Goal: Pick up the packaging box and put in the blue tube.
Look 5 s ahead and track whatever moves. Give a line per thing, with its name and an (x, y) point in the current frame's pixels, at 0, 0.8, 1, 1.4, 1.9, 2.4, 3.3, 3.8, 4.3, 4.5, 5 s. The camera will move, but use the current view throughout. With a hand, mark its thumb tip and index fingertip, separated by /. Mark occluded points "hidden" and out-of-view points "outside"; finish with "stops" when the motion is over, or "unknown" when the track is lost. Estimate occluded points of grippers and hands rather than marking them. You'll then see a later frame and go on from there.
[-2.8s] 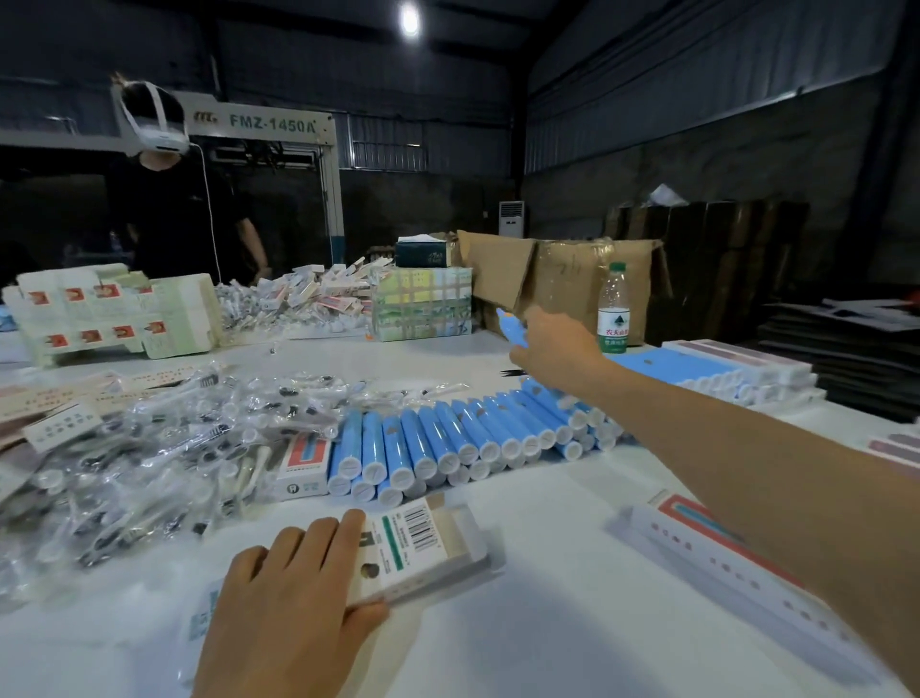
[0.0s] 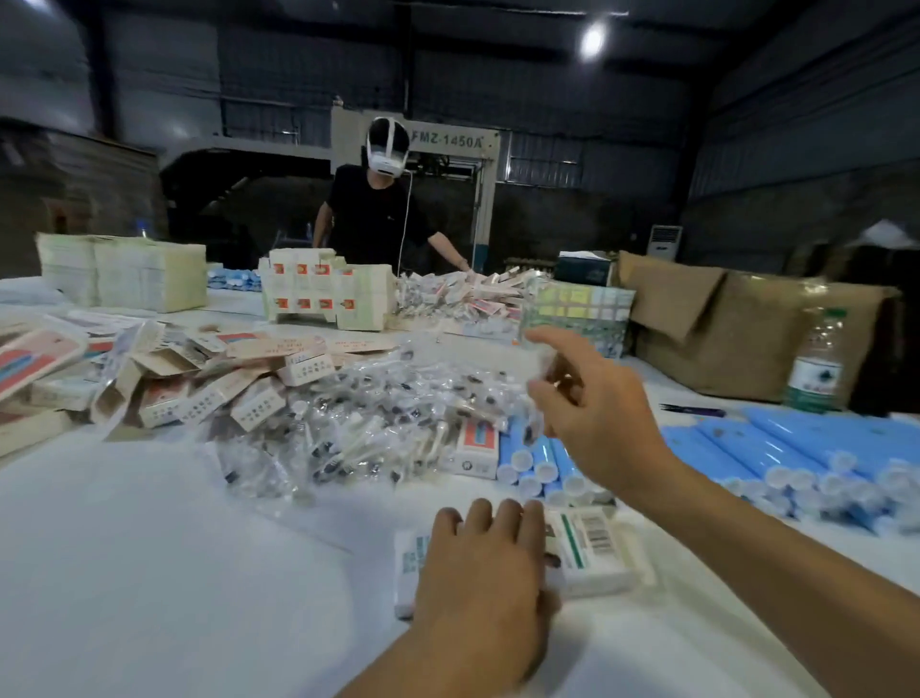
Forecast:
white printed packaging box: (510, 558) (542, 566) (549, 564) (546, 562) (516, 541) (515, 557) (523, 566) (550, 566) (539, 578) stops
brush head in clear wrapper: (482, 355) (667, 508) (656, 512) hidden hidden hidden hidden hidden hidden hidden hidden
left hand: (547, 576)/(542, 482) (588, 561)/(551, 464) (598, 564)/(559, 463) (589, 556)/(548, 458) (556, 527)/(520, 451) (571, 548)/(540, 462) (579, 563)/(548, 474) (600, 566)/(562, 472) (601, 568)/(569, 478) (595, 561)/(559, 467) (578, 603)/(548, 502)
right hand: (531, 375)/(515, 330) (687, 497)/(684, 479) (659, 495)/(662, 479) (664, 493)/(661, 449) (622, 525)/(620, 518) (620, 546)/(619, 493) (611, 528)/(611, 519) (618, 517)/(632, 507) (626, 515)/(609, 497) (635, 504)/(604, 507) (636, 526)/(623, 500)

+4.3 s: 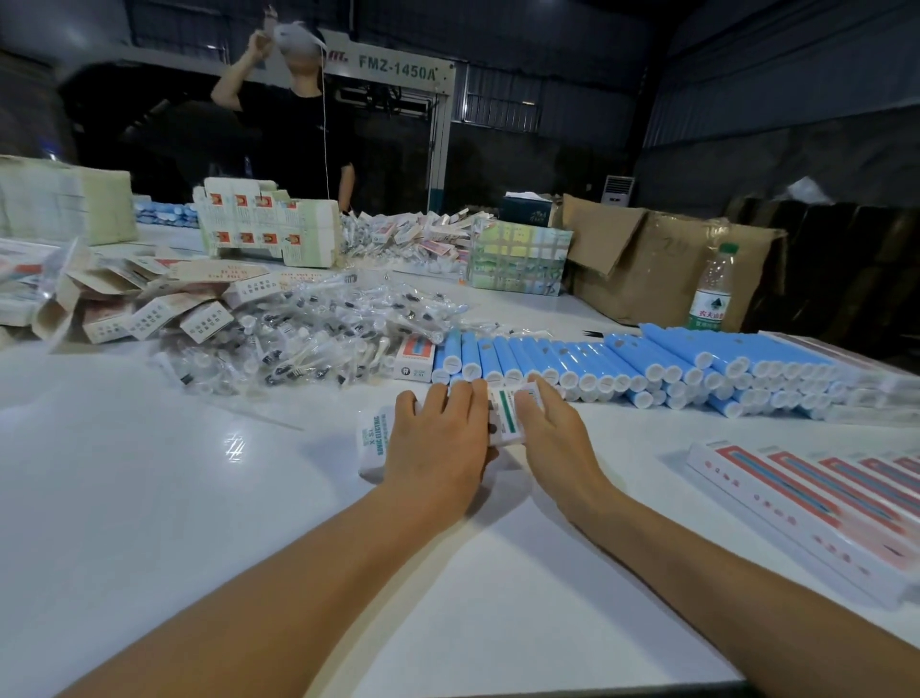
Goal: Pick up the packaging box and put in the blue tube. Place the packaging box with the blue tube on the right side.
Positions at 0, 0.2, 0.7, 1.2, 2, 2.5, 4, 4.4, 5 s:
white printed packaging box: (448, 427) (448, 422) (442, 430) (438, 428) (433, 423) (449, 358) (790, 517) (796, 524) (796, 524)
left hand: (499, 425)/(478, 360) (496, 420)/(470, 351) (483, 454)/(463, 382) (470, 467)/(455, 397) (491, 418)/(462, 345) (485, 349)/(465, 320) (464, 406)/(473, 412) (464, 426)/(475, 438) unknown
right hand: (522, 387)/(509, 374) (529, 379)/(505, 382) (529, 396)/(519, 375) (534, 386)/(523, 359) (526, 392)/(521, 404) (537, 352)/(545, 320) (744, 432)/(733, 406) (495, 421)/(495, 442) unknown

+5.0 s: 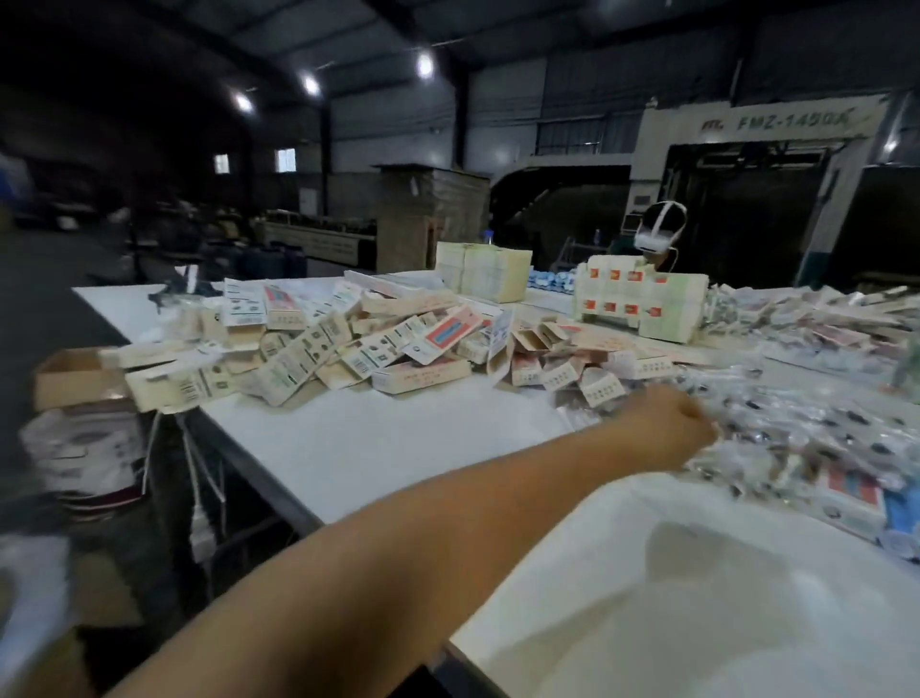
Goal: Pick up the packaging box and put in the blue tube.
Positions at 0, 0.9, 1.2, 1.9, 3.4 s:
white printed packaging box: (446, 332) hidden hidden outside outside

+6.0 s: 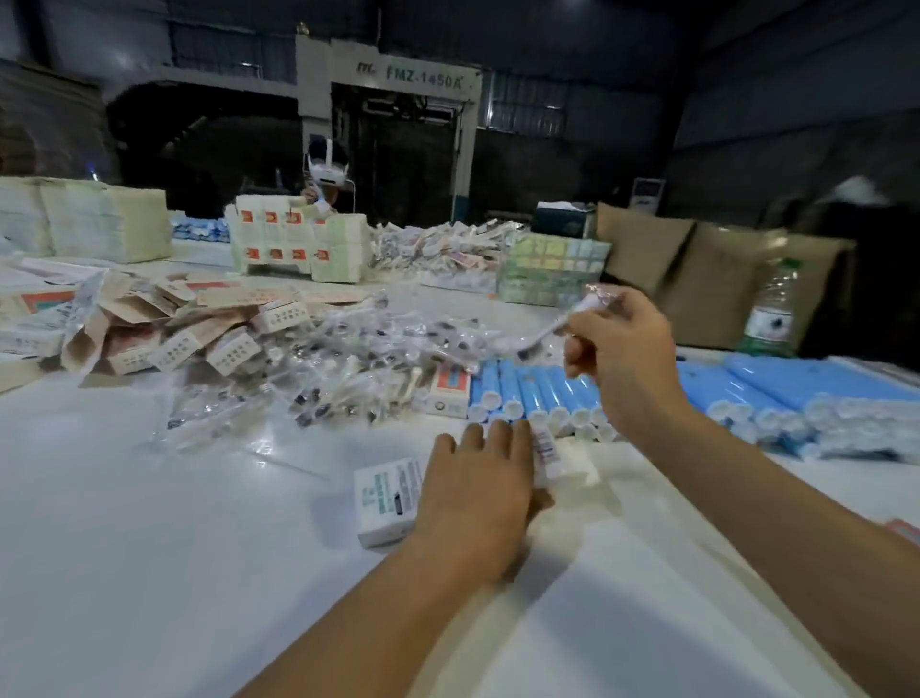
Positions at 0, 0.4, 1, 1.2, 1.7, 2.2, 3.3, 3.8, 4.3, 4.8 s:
white printed packaging box: (467, 485) (492, 482) (490, 468) (484, 460) (487, 465) (494, 483) (504, 475) (504, 476) (493, 476) (519, 434)
brush head in clear wrapper: (561, 325) (621, 432) hidden hidden hidden hidden hidden hidden hidden hidden
left hand: (549, 476)/(518, 406) (589, 486)/(549, 402) (569, 459)/(535, 389) (561, 450)/(525, 378) (577, 474)/(543, 394) (593, 489)/(559, 411) (598, 486)/(562, 402) (577, 503)/(558, 427) (590, 484)/(555, 404) (526, 335)/(537, 338)
right hand: (571, 322)/(581, 304) (637, 425)/(654, 419) (651, 427)/(633, 428) (617, 442)/(601, 438) (593, 461)/(599, 404) (589, 467)/(569, 468) (597, 437)/(567, 446) (603, 449)/(566, 434) (595, 449)/(598, 453) (616, 426)/(611, 393)

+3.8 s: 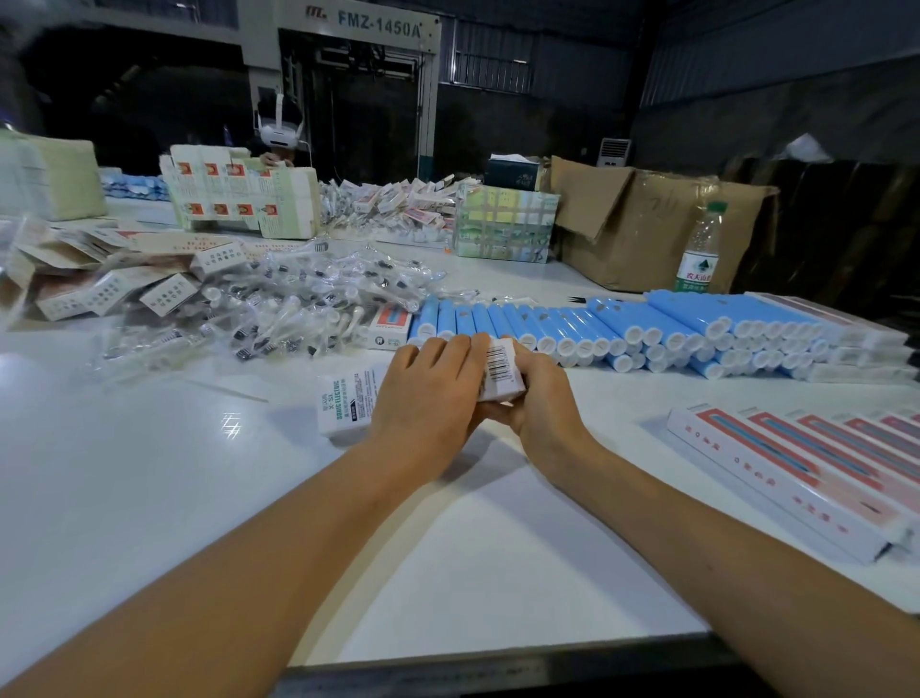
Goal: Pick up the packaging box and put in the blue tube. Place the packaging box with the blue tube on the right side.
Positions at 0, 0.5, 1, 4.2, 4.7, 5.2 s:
white printed packaging box: (420, 387) (408, 384) (419, 339) hidden hidden (744, 476)
left hand: (484, 407)/(467, 341) (492, 388)/(463, 320) (416, 243)/(432, 250) unknown
right hand: (506, 359)/(476, 349) (497, 357)/(496, 357) (503, 327)/(502, 301) unknown

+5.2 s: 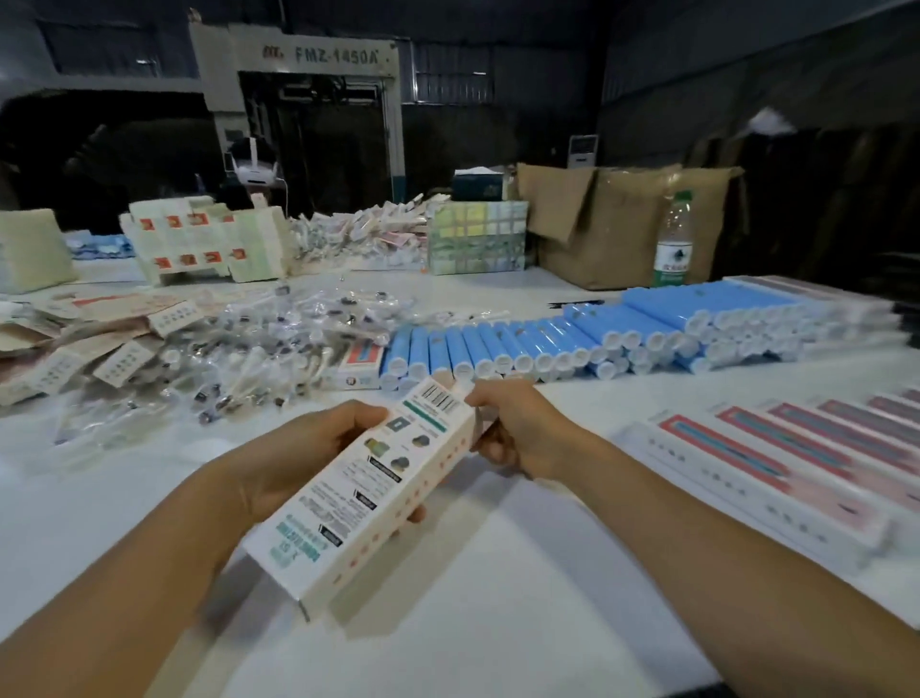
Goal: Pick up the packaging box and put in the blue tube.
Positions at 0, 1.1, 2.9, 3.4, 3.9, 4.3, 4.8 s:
white printed packaging box: (367, 489) (370, 450) hidden hidden hidden (349, 444) (378, 442)
left hand: (391, 419)/(417, 440) (437, 454)/(391, 426) unknown
right hand: (469, 407)/(453, 420) (654, 311)/(659, 304) unknown

